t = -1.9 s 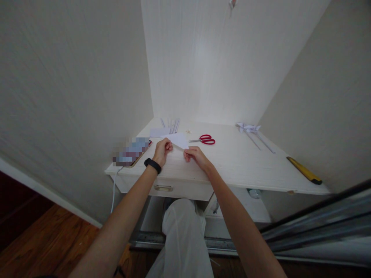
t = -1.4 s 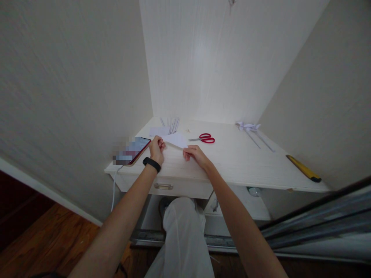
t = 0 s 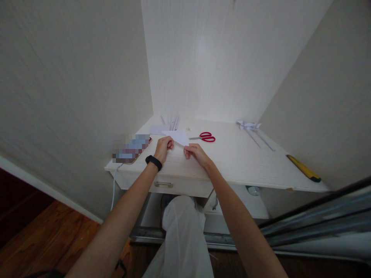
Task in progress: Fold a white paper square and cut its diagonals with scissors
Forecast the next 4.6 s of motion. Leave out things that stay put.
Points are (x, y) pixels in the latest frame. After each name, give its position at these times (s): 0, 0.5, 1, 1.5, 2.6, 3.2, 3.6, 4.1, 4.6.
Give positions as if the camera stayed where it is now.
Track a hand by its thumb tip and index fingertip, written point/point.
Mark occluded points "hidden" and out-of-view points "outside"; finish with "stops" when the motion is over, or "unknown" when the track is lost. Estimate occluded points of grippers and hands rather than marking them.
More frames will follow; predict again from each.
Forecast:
left hand: (172, 140)/(171, 145) (167, 138)/(165, 142) (161, 135)/(160, 140) (182, 142)/(179, 147) (166, 137)/(164, 142) (162, 136)/(160, 141) (181, 141)/(178, 148) (180, 142)/(175, 148) (166, 135)/(164, 140)

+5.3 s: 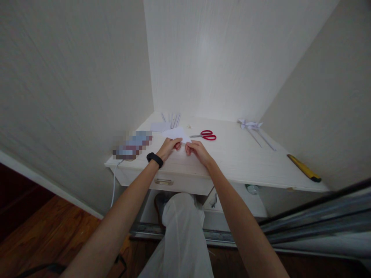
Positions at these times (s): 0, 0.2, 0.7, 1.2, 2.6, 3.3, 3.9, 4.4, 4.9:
folded white paper: (180, 134) (178, 135) (180, 136) (181, 134) (189, 133) (193, 131) (192, 132) (194, 133) (189, 130)
left hand: (183, 139)/(177, 146) (184, 141)/(180, 148) (186, 142)/(182, 148) (184, 139)/(178, 146) (188, 143)/(185, 147) (188, 144)/(186, 149) (189, 145)/(186, 148) (189, 146)/(188, 149) (188, 144)/(185, 147)
right hand: (186, 143)/(186, 150) (188, 140)/(188, 146) (186, 144)/(187, 146) (190, 142)/(193, 147) (190, 136)/(192, 144) (187, 141)/(191, 144) (188, 141)/(193, 143) (197, 137)/(200, 139) (191, 139)/(193, 139)

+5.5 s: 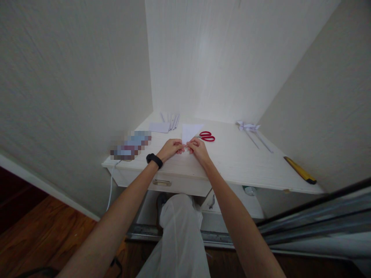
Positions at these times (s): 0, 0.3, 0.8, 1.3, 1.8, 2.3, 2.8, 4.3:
folded white paper: (190, 131) (190, 133) (187, 134) (189, 139) (191, 141) (186, 135) (184, 138) (177, 143)
left hand: (187, 146)/(184, 149) (189, 148)/(185, 150) (189, 148)/(187, 150) (191, 153)/(189, 154) (192, 156)/(189, 157) (188, 149)/(188, 149) (183, 140)/(181, 140) (178, 136)/(175, 138)
right hand: (186, 144)/(190, 145) (191, 140)/(194, 142) (190, 142)/(193, 143) (197, 139)/(199, 141) (204, 137)/(205, 142) (188, 140)/(191, 143) (187, 142)/(190, 144) (186, 146)/(188, 147)

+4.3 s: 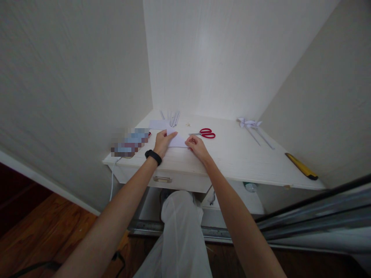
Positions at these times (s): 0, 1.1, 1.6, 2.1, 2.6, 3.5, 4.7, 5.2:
left hand: (177, 133)/(175, 135) (180, 135)/(178, 135) (175, 131)/(174, 132) (179, 135)/(178, 135) (176, 133)/(175, 133) (171, 130)/(167, 130) (175, 133)/(175, 128) (174, 130)/(177, 126)

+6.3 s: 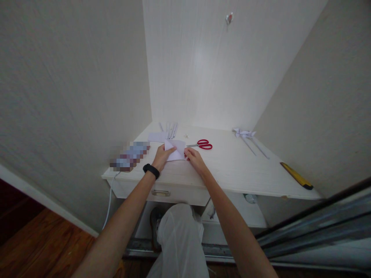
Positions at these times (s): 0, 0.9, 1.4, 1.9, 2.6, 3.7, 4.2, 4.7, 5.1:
folded white paper: (176, 150) (183, 150) (185, 148) (183, 148) (179, 153) (182, 154) (185, 150) (185, 150) (181, 148)
left hand: (178, 147)/(176, 145) (182, 154)/(182, 145) (184, 153)/(185, 145) (183, 151)/(183, 147) (181, 151)/(181, 149) (183, 152)/(183, 151) (184, 153)/(181, 152) (184, 152)/(180, 153) (179, 148)/(177, 150)
right hand: (184, 151)/(185, 155) (186, 151)/(187, 147) (187, 149)/(190, 145) (187, 150)/(187, 146) (185, 155)/(180, 151) (185, 151)/(185, 150) stops

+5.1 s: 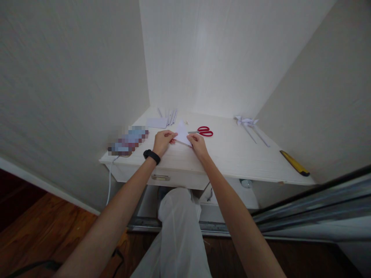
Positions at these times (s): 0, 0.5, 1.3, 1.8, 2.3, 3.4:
folded white paper: (181, 134) (185, 134) (183, 132) (180, 130) (183, 133) (190, 143)
left hand: (179, 134)/(176, 137) (179, 136)/(179, 137) (175, 134)/(175, 136) (173, 132)/(172, 135) (175, 134)/(174, 136) (182, 142)/(181, 144)
right hand: (187, 136)/(187, 138) (191, 135)/(190, 137) (188, 136)/(189, 138) (188, 136)/(189, 140) (197, 130)/(192, 139) (193, 132)/(193, 138)

